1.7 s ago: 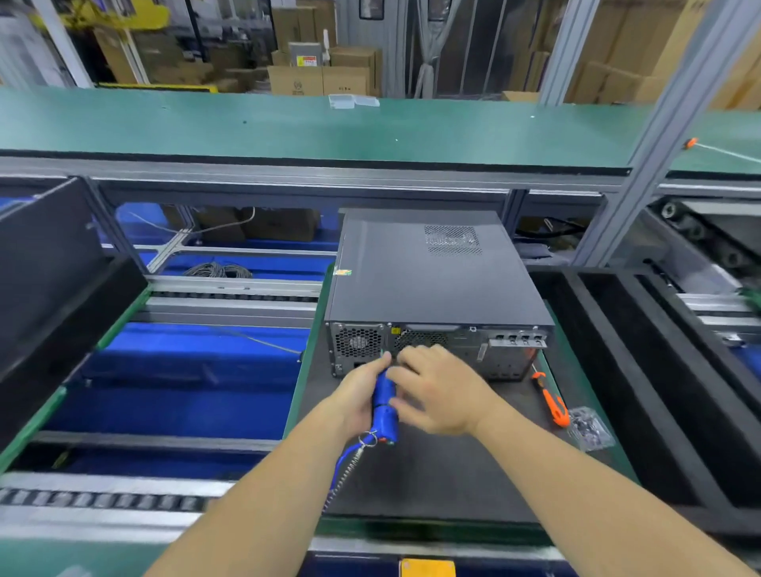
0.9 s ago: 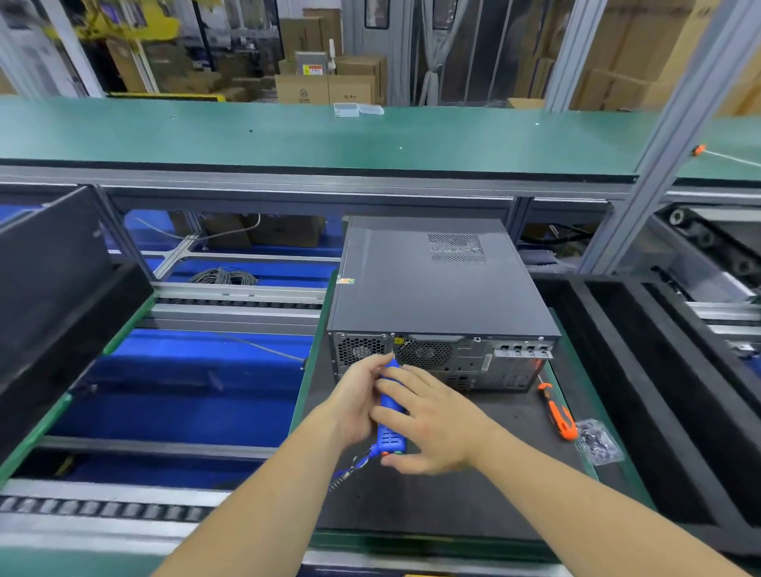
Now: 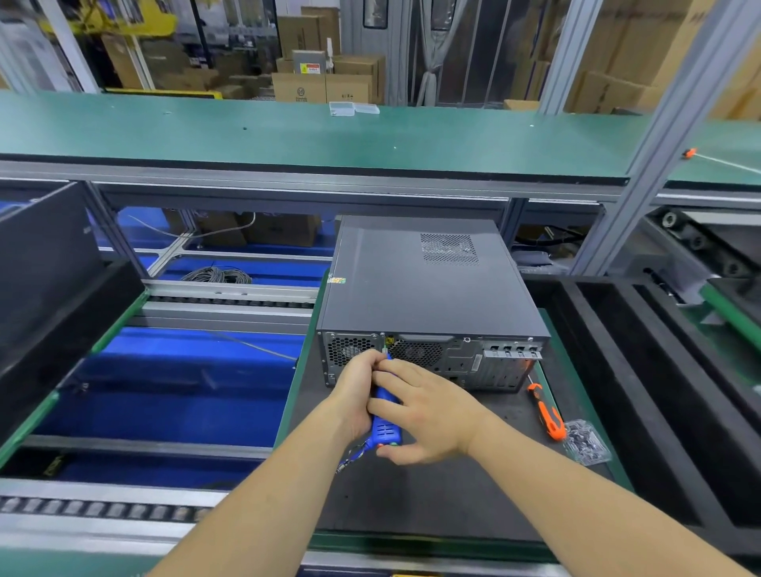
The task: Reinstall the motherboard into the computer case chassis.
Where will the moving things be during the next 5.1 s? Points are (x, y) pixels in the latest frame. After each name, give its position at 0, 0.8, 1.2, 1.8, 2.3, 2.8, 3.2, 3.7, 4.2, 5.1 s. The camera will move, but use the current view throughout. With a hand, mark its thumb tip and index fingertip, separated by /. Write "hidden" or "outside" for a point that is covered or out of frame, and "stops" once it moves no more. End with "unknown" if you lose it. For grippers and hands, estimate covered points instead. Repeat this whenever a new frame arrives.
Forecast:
blue electric screwdriver: (385, 407) (383, 405) (382, 400) (389, 398) (379, 399) (372, 401) (373, 402) (374, 396) stops
left hand: (391, 364)/(398, 375) (388, 360)/(397, 372) (380, 351)/(390, 369) (383, 352)/(406, 360) (354, 331)/(400, 367) (366, 350)/(369, 379) (366, 354)/(375, 381) (373, 361)/(371, 377) (376, 364)/(373, 379) (380, 364)/(376, 377)
right hand: (375, 441)/(377, 402) (371, 441)/(373, 403) (375, 438)/(371, 397) (381, 433)/(382, 399) (364, 433)/(374, 400) (353, 439)/(359, 409) (353, 451)/(370, 416) (354, 448)/(368, 414) (356, 449)/(370, 416) (364, 443)/(374, 411)

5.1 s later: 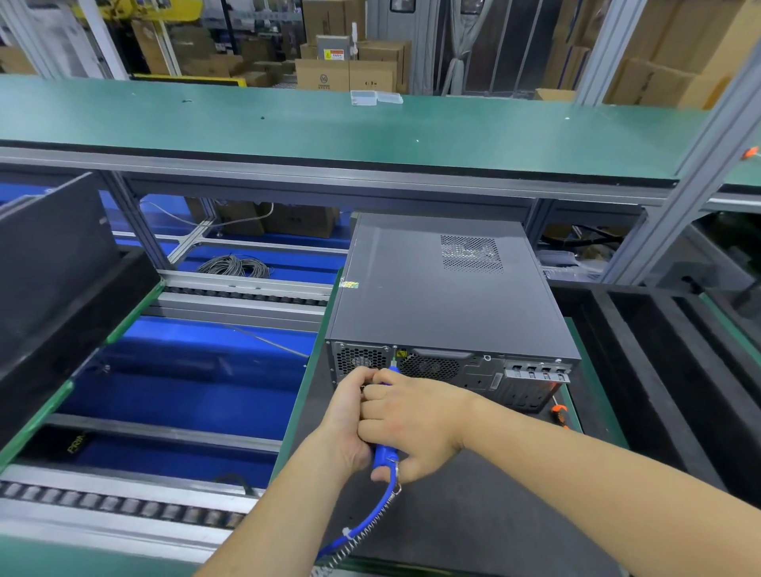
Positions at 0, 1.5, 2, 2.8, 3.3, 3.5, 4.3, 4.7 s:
blue electric screwdriver: (389, 416) (389, 452) (379, 439) (387, 427) (385, 422) (391, 418) (385, 410) (382, 419)
left hand: (391, 380)/(386, 396) (395, 393)/(393, 428) (388, 393)/(377, 419) (393, 385)/(389, 406) (394, 385)/(388, 401) (395, 384)/(383, 398) (388, 374)/(379, 386) (371, 344)/(380, 362)
right hand: (371, 467)/(383, 432) (349, 485)/(375, 464) (361, 478)/(377, 459) (375, 467)/(382, 444) (372, 461)/(384, 437) (376, 456)/(389, 433) (372, 450)/(381, 422) (359, 462)/(377, 429)

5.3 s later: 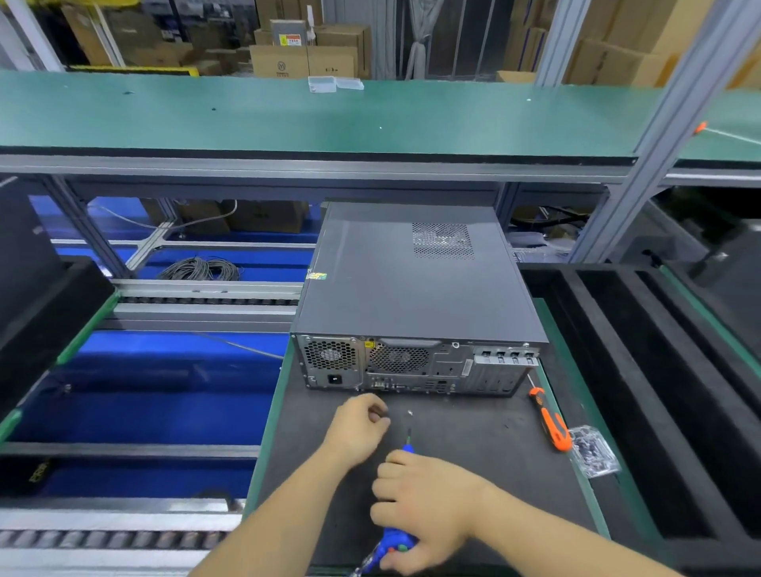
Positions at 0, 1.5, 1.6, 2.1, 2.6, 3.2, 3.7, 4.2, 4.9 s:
blue electric screwdriver: (402, 500) (452, 435) (458, 424) (482, 420) (533, 430) (545, 430) (546, 430) (550, 422) (544, 418)
left hand: (383, 422)/(386, 418) (395, 304)/(406, 300) (404, 320)/(419, 304) (480, 372)/(498, 392) (529, 370)/(563, 406) (535, 371)/(574, 403) (535, 370)/(571, 402) (541, 362)/(570, 395) (538, 362)/(560, 391)
right hand: (379, 548)/(398, 514) (427, 479)/(444, 449) (434, 466)/(453, 436) (460, 457)/(471, 427) (521, 469)/(519, 416) (531, 474)/(530, 418) (535, 473)/(527, 418) (536, 464)/(526, 404) (541, 464)/(523, 405)

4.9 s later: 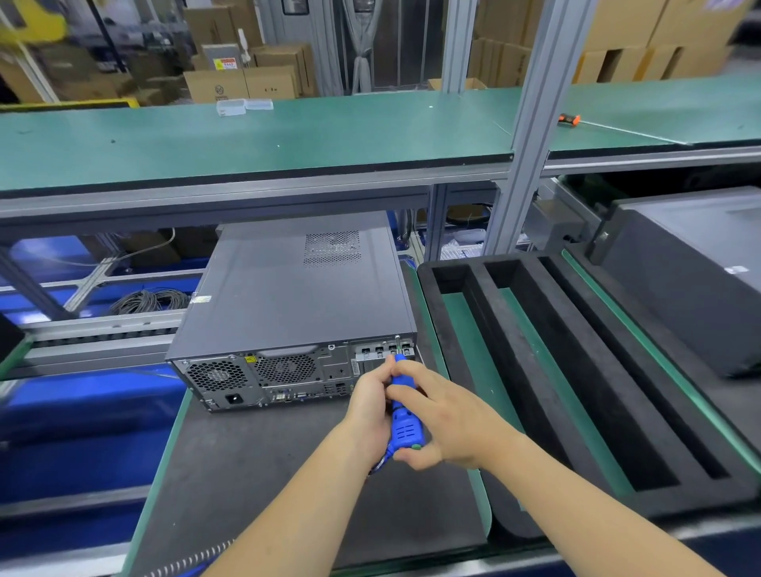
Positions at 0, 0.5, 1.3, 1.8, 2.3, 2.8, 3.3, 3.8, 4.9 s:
blue electric screwdriver: (404, 408) (408, 410) (406, 407) (406, 404) (405, 402) (392, 414) (392, 418) (383, 417) (403, 420)
left hand: (401, 356)/(421, 380) (402, 357)/(428, 383) (406, 353)/(418, 383) (403, 358)/(405, 374) (394, 341)/(390, 302) (378, 356)/(375, 326) (384, 355)/(371, 379) (400, 364)/(379, 392) (360, 306)/(375, 287)
right hand: (392, 453)/(387, 399) (396, 456)/(389, 398) (394, 447)/(390, 396) (393, 446)/(388, 400) (389, 448)/(387, 394) (370, 470)/(372, 406) (372, 457)/(375, 408) (380, 439)/(372, 435) (393, 469)/(405, 435)

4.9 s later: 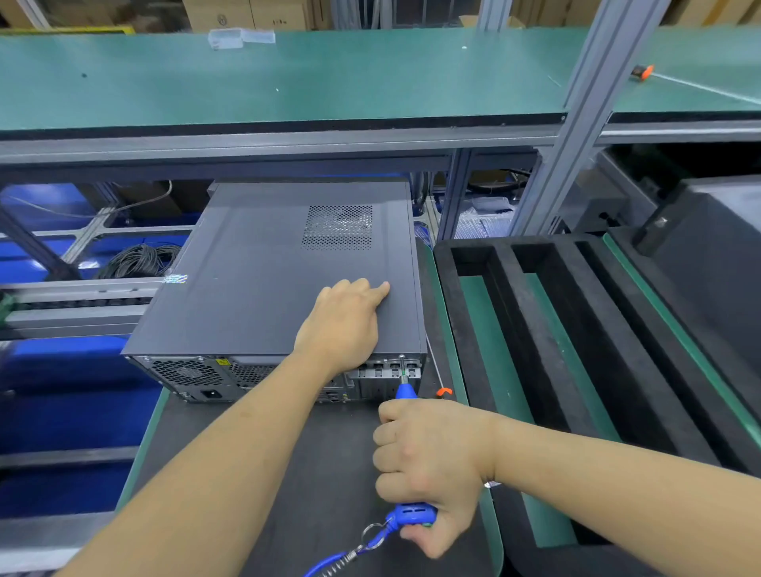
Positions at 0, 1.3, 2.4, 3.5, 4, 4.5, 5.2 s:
blue electric screwdriver: (410, 456) (399, 460) (401, 449) (403, 445) (395, 443) (401, 445) (396, 441)
right hand: (394, 517)/(412, 478) (364, 524)/(395, 482) (371, 514)/(398, 470) (377, 508)/(403, 476) (366, 511)/(393, 468) (379, 509)/(404, 477) (367, 510)/(397, 468)

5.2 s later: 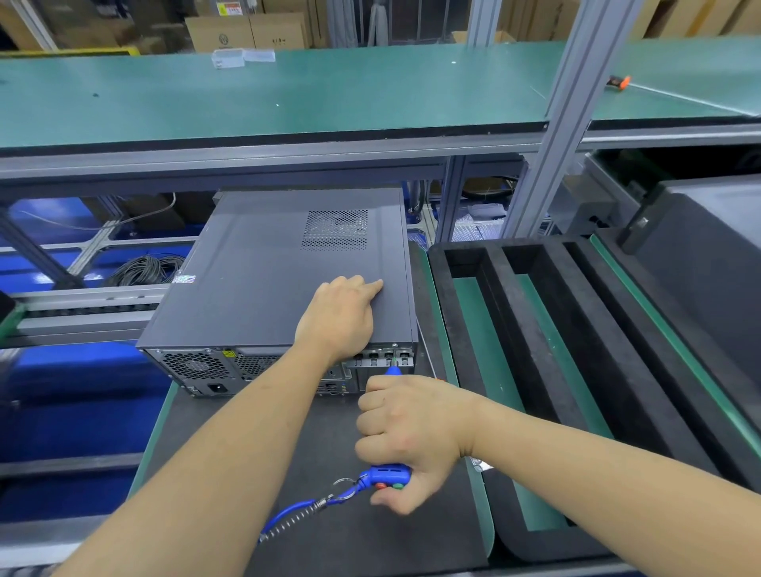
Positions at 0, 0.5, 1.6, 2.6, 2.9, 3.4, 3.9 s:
blue electric screwdriver: (391, 428) (399, 436) (387, 462) (292, 445) stops
left hand: (360, 297)/(377, 275) (361, 296)/(379, 274) (389, 367)/(397, 387) (318, 433)/(342, 439) (406, 427)/(416, 435) (375, 269)/(380, 253) (371, 308)/(365, 285)
right hand: (363, 484)/(390, 446) (387, 493)/(404, 459) (364, 531)/(378, 488) (340, 427)/(321, 425) (396, 412)/(381, 402) (525, 383)/(508, 379) (496, 397)/(493, 401)

